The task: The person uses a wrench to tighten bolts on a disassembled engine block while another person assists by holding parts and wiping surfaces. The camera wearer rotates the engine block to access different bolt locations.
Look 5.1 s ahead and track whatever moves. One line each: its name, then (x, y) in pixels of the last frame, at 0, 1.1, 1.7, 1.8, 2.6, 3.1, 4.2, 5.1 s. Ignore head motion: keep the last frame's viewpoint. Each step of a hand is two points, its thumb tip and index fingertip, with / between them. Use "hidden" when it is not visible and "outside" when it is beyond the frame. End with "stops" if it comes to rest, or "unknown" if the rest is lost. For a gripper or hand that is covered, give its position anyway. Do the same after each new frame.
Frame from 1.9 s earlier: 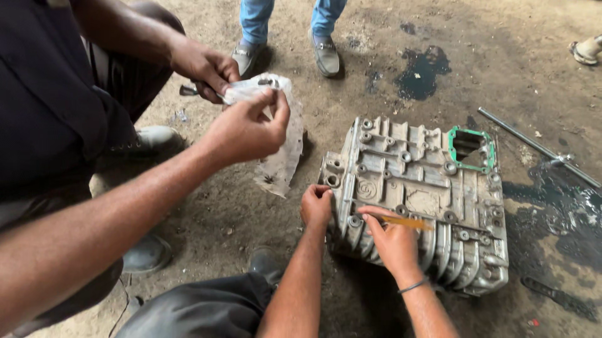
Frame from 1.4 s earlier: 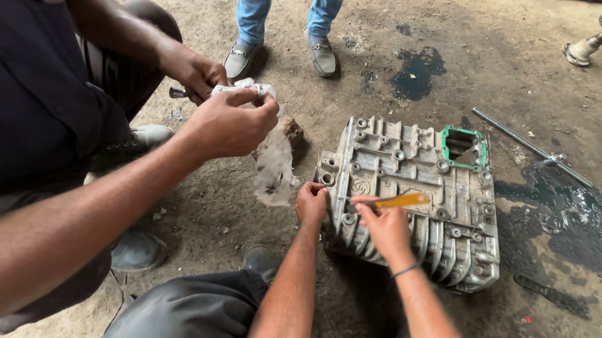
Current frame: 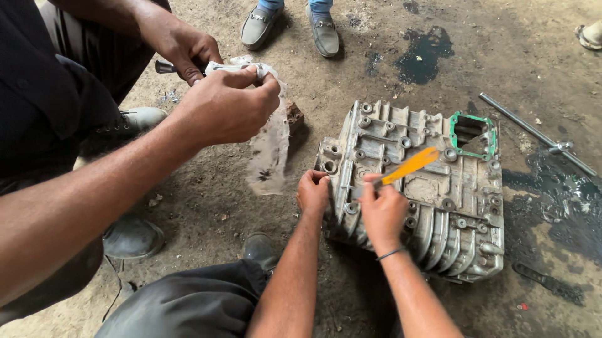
yellow hacksaw blade: (398, 173) (400, 161) (391, 157) (405, 163) (449, 206) (424, 204) (414, 183) (375, 184)
left hand: (326, 177)/(322, 177) (329, 183)/(327, 182) (330, 183)/(323, 183) (324, 183)/(320, 180) (327, 177)/(315, 179) (325, 177)/(321, 177) (327, 178)/(323, 178) (313, 176)/(305, 176)
right hand: (368, 180)/(364, 177) (368, 182)/(368, 178) (367, 182)/(367, 177) (372, 184)/(372, 179) (403, 194)/(405, 190) (380, 208)/(378, 204) (381, 188)/(379, 184) (349, 209)/(349, 205)

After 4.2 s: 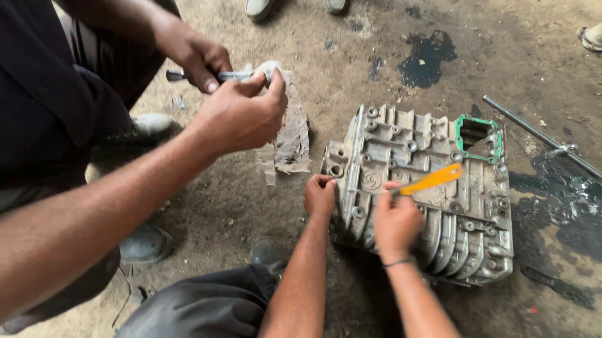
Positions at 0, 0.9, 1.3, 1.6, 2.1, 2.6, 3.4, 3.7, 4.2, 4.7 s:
yellow hacksaw blade: (420, 185) (381, 186) (390, 188) (414, 181) (406, 217) (408, 186) (432, 215) (421, 208) (424, 198) (427, 183)
left hand: (334, 181)/(330, 181) (321, 179)/(312, 179) (239, 151)/(207, 147) (210, 153)/(180, 147) (322, 176)/(310, 174) (337, 191)/(330, 186) (343, 191)/(333, 192) (343, 186)/(336, 189) stops
right hand: (387, 191)/(386, 187) (356, 211)/(356, 207) (352, 203)/(348, 197) (371, 190)/(368, 186) (414, 211)/(407, 203) (376, 204)/(382, 218) (385, 213)/(388, 206) (379, 204)/(381, 200) (383, 196)/(385, 193) (377, 190)/(381, 186)

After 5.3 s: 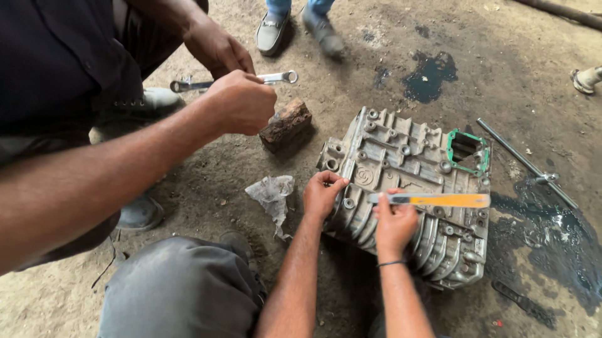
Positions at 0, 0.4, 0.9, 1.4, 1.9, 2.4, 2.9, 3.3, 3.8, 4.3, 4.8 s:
yellow hacksaw blade: (429, 200) (424, 201) (420, 195) (417, 185) (409, 187) (405, 190) (415, 187) (407, 185) (386, 202) (387, 196) (412, 190)
left hand: (346, 181)/(338, 183) (345, 182)/(337, 183) (346, 183)/(339, 184) (346, 183)/(339, 182) (344, 186)/(341, 182) (345, 187)/(342, 183) (343, 187)/(340, 183) (343, 187)/(340, 183) (344, 187)/(340, 183) (339, 180)/(341, 176) (293, 187)/(305, 190)
right hand: (383, 195)/(389, 192) (378, 198)/(383, 216) (381, 194)/(382, 211) (376, 191)/(379, 207) (371, 189)/(373, 205) (373, 192)/(374, 207) (373, 199)/(381, 219) (369, 204)/(378, 220) (355, 225)/(369, 238) (352, 212)/(366, 227) (365, 207)/(380, 226)

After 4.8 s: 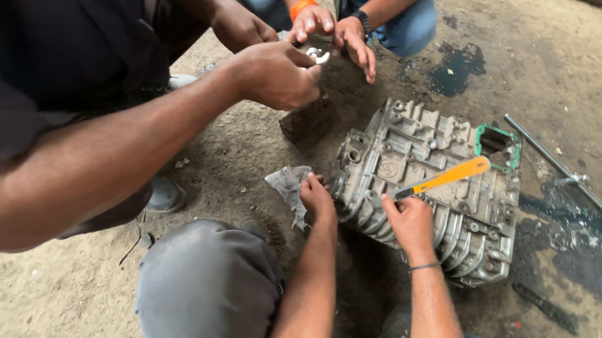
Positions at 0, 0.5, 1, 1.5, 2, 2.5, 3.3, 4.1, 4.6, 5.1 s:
yellow hacksaw blade: (434, 182) (430, 189) (378, 156) (370, 175) (380, 166) (368, 172) (385, 129) (387, 118) (410, 119) (384, 129)
gray metal engine block with green gasket: (431, 191) (430, 185) (427, 184) (429, 182) (426, 183) (427, 183) (430, 174) stops
left hand: (310, 173)/(322, 177) (326, 189)/(328, 196) (330, 193)/(329, 196) (331, 192)/(331, 195) (331, 193)/(331, 197) (331, 193)/(332, 197) stops
right hand: (385, 197)/(398, 216) (388, 176)/(383, 171) (363, 159)/(362, 159) (353, 174)/(348, 174) (363, 166)/(356, 163) (364, 175)/(356, 173) (369, 137)/(372, 136) (379, 128)/(380, 129) (376, 127)/(379, 122) (355, 138)/(356, 133)

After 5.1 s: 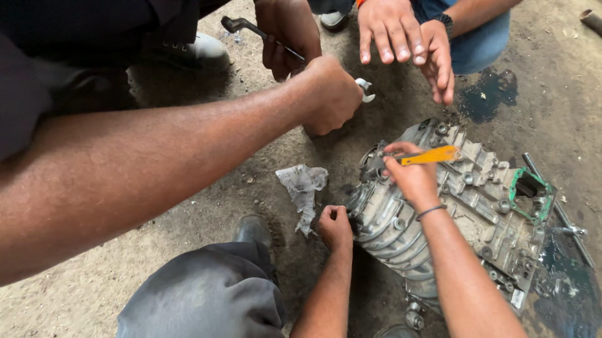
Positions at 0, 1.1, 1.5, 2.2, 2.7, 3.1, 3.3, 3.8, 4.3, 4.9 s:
yellow hacksaw blade: (419, 159) (427, 167) (406, 164) (416, 165) (432, 159) (448, 156) (436, 143) (433, 124) (442, 122) (452, 119)
left hand: (342, 206)/(342, 210) (339, 209)/(340, 214) (341, 208)/(341, 213) (342, 207)/(342, 211) (341, 207)/(341, 210) (356, 204)/(351, 209) (361, 204)/(353, 208) (357, 204)/(351, 207) (355, 204)/(350, 207) (386, 195)/(371, 188)
right hand: (385, 160)/(386, 154) (395, 177)/(390, 169) (394, 157)/(390, 152) (392, 160)/(392, 154) (405, 167)/(402, 161) (422, 153)/(418, 152) (408, 143)/(403, 143) (407, 139)/(407, 137) (402, 137)/(406, 139) (422, 133)/(421, 130)

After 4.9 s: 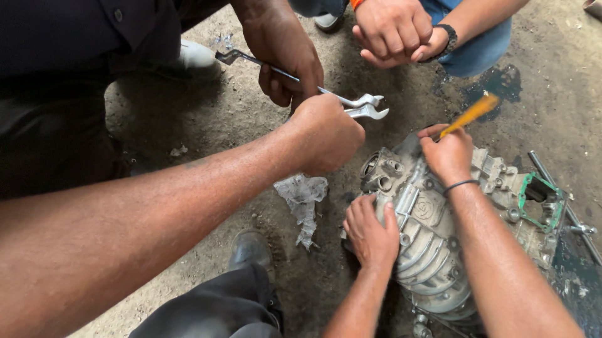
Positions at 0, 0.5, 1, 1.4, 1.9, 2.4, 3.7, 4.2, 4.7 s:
yellow hacksaw blade: (458, 123) (475, 113) (454, 110) (474, 97) (476, 92) (446, 79) (473, 82) (444, 114) (475, 221)
gray metal engine block with green gasket: (459, 230) (459, 227) (460, 225) (457, 225) (454, 214) (445, 202) (446, 205) (452, 211) (460, 240)
right hand: (426, 139)/(425, 136) (437, 131)/(438, 129) (425, 132)/(434, 132) (437, 125)/(437, 120) (440, 114)/(444, 112) (427, 110)/(430, 106) (438, 116)/(442, 109) (425, 135)/(422, 128) (441, 195)/(441, 189)

